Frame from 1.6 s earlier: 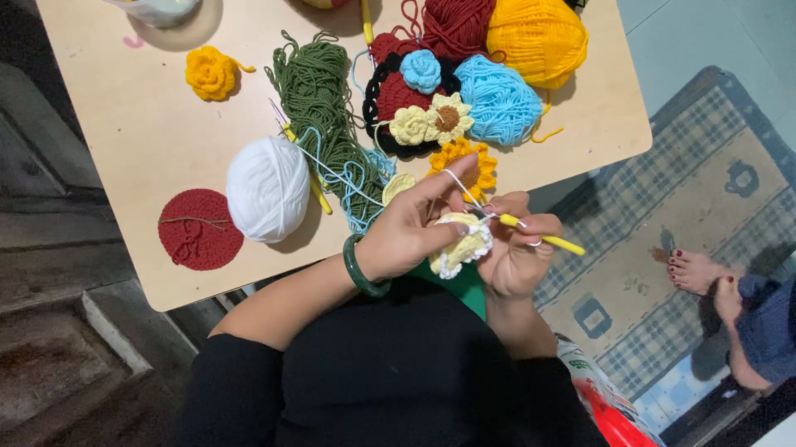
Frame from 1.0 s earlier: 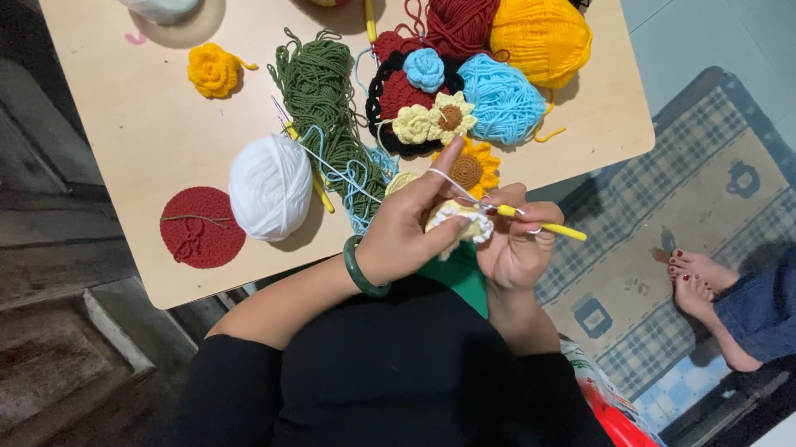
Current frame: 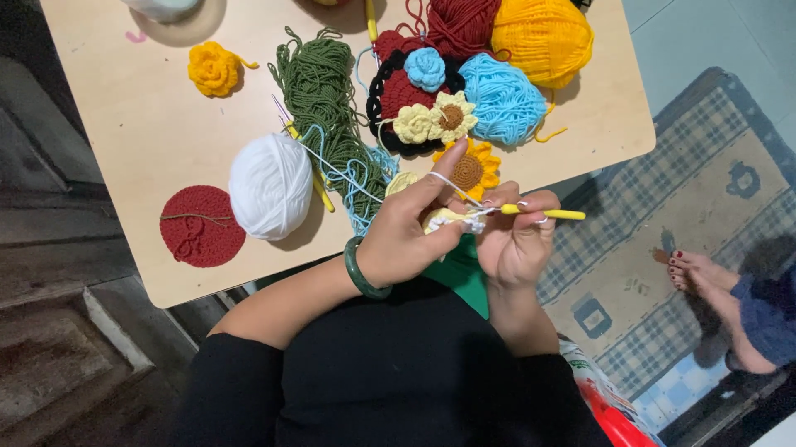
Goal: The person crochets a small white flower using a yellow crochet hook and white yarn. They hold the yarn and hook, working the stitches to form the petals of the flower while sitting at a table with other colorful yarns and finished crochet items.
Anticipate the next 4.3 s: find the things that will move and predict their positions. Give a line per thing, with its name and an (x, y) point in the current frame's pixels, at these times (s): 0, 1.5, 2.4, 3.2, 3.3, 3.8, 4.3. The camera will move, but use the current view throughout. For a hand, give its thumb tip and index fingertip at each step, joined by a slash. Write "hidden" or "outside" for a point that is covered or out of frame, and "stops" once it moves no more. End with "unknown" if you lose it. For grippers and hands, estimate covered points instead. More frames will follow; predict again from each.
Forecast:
yellow-handled crochet hook: (530, 211) (508, 268) (510, 265) (510, 268) (517, 262) (519, 269) (517, 259)
pale yellow crochet flower with white edging: (453, 223) (445, 218) (446, 223) (445, 227) (446, 225) (455, 222) (465, 241)
left hand: (462, 223)/(460, 145) (453, 209)/(452, 145) (462, 217)/(457, 144) (462, 223)/(458, 157) (460, 219)/(460, 161) (467, 219)/(476, 177) (487, 231)/(468, 152)
right hand: (540, 216)/(520, 212) (487, 283)/(492, 258) (496, 292)/(496, 264) (499, 290)/(499, 268) (515, 283)/(505, 262) (515, 293)/(510, 271) (509, 275)/(507, 260)

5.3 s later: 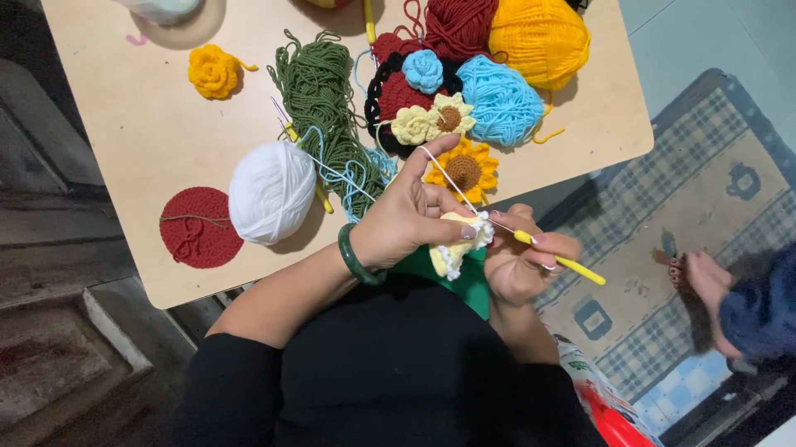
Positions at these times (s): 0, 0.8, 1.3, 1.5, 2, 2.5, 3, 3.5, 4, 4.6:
yellow-handled crochet hook: (544, 248) (548, 240) (539, 224) (547, 246) (545, 256) (517, 262) (538, 254) (544, 254) (545, 261) (545, 265)
pale yellow crochet flower with white edging: (459, 242) (448, 232) (448, 235) (446, 232) (451, 230) (455, 225) (458, 223) (456, 222) (456, 228) (463, 234)
left hand: (478, 241)/(459, 139) (464, 230)/(467, 158) (460, 233)/(473, 172) (457, 232)/(469, 166) (461, 230)/(472, 165) (469, 221)/(472, 157) (471, 220)/(469, 146) (469, 223)/(470, 150) (467, 225)/(473, 158) (475, 225)/(487, 175)
right hand: (548, 266)/(534, 247) (557, 248)/(533, 236) (559, 225)/(533, 220) (553, 252)/(528, 242) (545, 264)/(530, 250) (500, 270)/(498, 256) (539, 253)/(528, 247) (545, 251)/(530, 248) (545, 263)/(531, 253) (547, 269)/(533, 257)

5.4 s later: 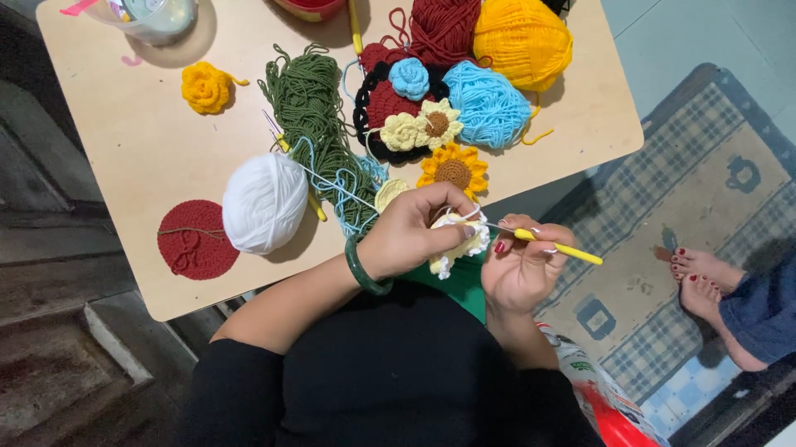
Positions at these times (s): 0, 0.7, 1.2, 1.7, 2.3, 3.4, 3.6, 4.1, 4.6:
yellow-handled crochet hook: (542, 241) (535, 257) (524, 215) (479, 182) (468, 179) (490, 179) (490, 184) (488, 188) (495, 186)
pale yellow crochet flower with white edging: (459, 241) (461, 252) (456, 220) (415, 220) (417, 226) (425, 209) (428, 215) (426, 213) (417, 207)
left hand: (470, 231)/(479, 213) (479, 238)/(484, 212) (449, 219)/(438, 191) (406, 208)/(402, 179) (415, 212)/(413, 172) (431, 215)/(428, 158) (436, 198)/(434, 145) (438, 202)/(427, 144) (424, 205)/(421, 153)
right hand: (556, 245)/(538, 237) (538, 268)/(524, 256) (533, 220)/(520, 213) (488, 181)/(471, 184) (476, 173)/(457, 175) (503, 177)/(483, 171) (500, 185)/(484, 176) (497, 188)/(481, 181) (503, 188)/(483, 183)

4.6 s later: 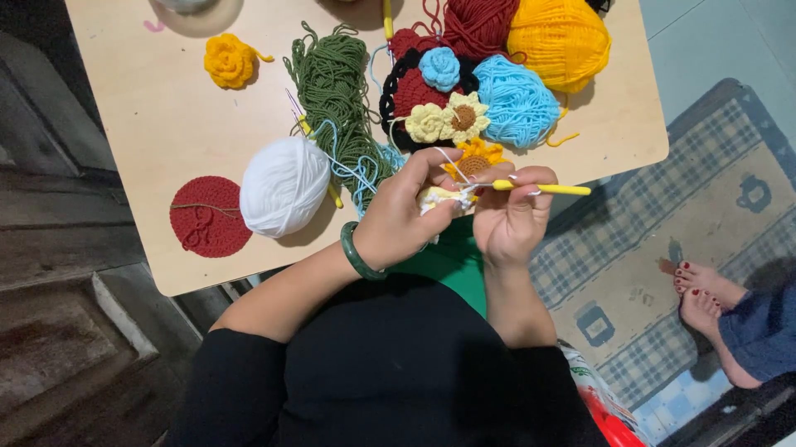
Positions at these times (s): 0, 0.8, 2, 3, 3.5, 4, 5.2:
yellow-handled crochet hook: (527, 187) (539, 222) (506, 250) (551, 213) (539, 211) (528, 218) (528, 240)
pale yellow crochet flower with white edging: (445, 202) (441, 209) (462, 221) (457, 218) (453, 218) (456, 220) (458, 231)
left hand: (453, 201)/(455, 148) (453, 205)/(457, 162) (484, 215)/(473, 156) (472, 211)/(487, 164) (476, 216)/(487, 162) (467, 208)/(479, 156) (468, 206)/(498, 132)
right hand: (536, 190)/(514, 183) (536, 227)/(513, 218) (489, 255)/(496, 242) (566, 210)/(545, 203) (554, 207)/(533, 204) (537, 216)/(526, 209) (531, 238)/(527, 232)

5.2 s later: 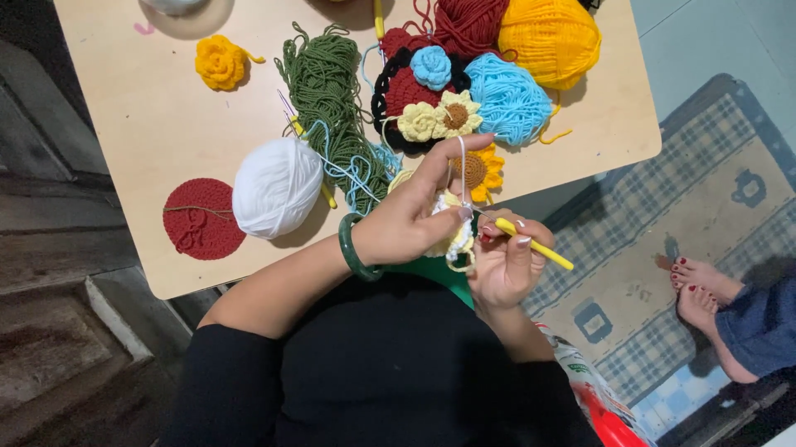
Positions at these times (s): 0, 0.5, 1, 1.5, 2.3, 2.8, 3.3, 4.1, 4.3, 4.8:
yellow-handled crochet hook: (522, 237) (527, 240) (529, 257) (524, 267) (539, 237) (546, 238) (527, 210) (511, 246) (517, 244) (501, 249)
pale yellow crochet flower with white edging: (450, 230) (443, 239) (431, 245) (425, 242) (429, 243) (444, 238) (447, 238) (462, 232) (468, 224) (470, 227)
left hand: (461, 204)/(489, 130) (452, 216)/(491, 149) (448, 228)/(502, 171) (442, 227)/(492, 187) (448, 231)/(496, 196) (458, 226)/(502, 179) (463, 222)/(500, 176) (478, 215)/(486, 115) (481, 222)/(485, 132) (486, 226)/(472, 138)
right hand: (525, 236)/(521, 230) (532, 243)/(527, 238) (517, 262)/(513, 252) (503, 276)/(502, 266) (539, 240)/(518, 234) (549, 238)/(531, 234) (533, 203)/(516, 205) (490, 243)/(495, 240) (506, 247)/(499, 239) (484, 246)/(486, 251)

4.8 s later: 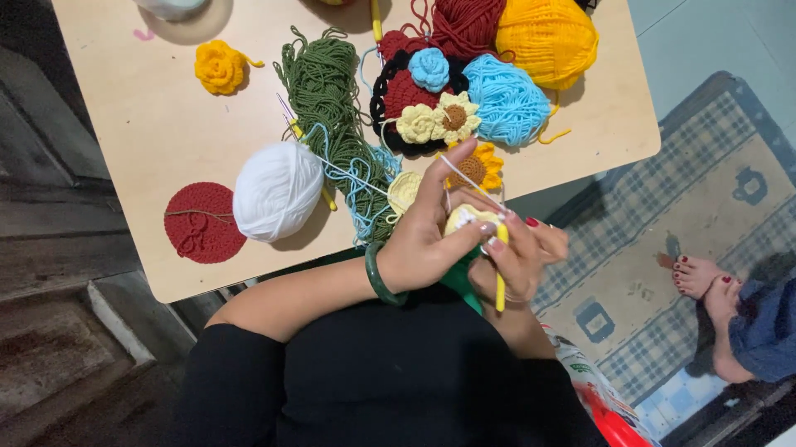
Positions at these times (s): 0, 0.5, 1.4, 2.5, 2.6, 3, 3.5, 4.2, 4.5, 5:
yellow-handled crochet hook: (501, 251) (533, 244) (538, 233) (535, 254) (537, 251) (526, 230) (525, 248) (515, 232) (497, 243) (527, 237)
pale yellow crochet flower with white edging: (470, 228) (465, 236) (451, 245) (443, 243) (440, 243) (443, 238) (464, 245) (447, 237) (462, 225) (437, 235)
left hand: (486, 227)/(471, 140) (481, 230)/(463, 125) (471, 244)/(486, 145) (469, 236)/(486, 141) (467, 236)/(488, 143) (467, 229)/(492, 142) (486, 237)/(499, 134) (474, 226)/(491, 127) (484, 218)/(499, 134) (464, 224)/(485, 131)
right hand: (485, 248)/(486, 252) (532, 255)/(530, 249) (546, 239)/(537, 234) (529, 259)/(527, 256) (532, 257)/(530, 255) (532, 234)/(527, 225) (515, 257)/(519, 244) (511, 239)/(513, 228) (484, 222)/(490, 240) (516, 242)/(520, 238)

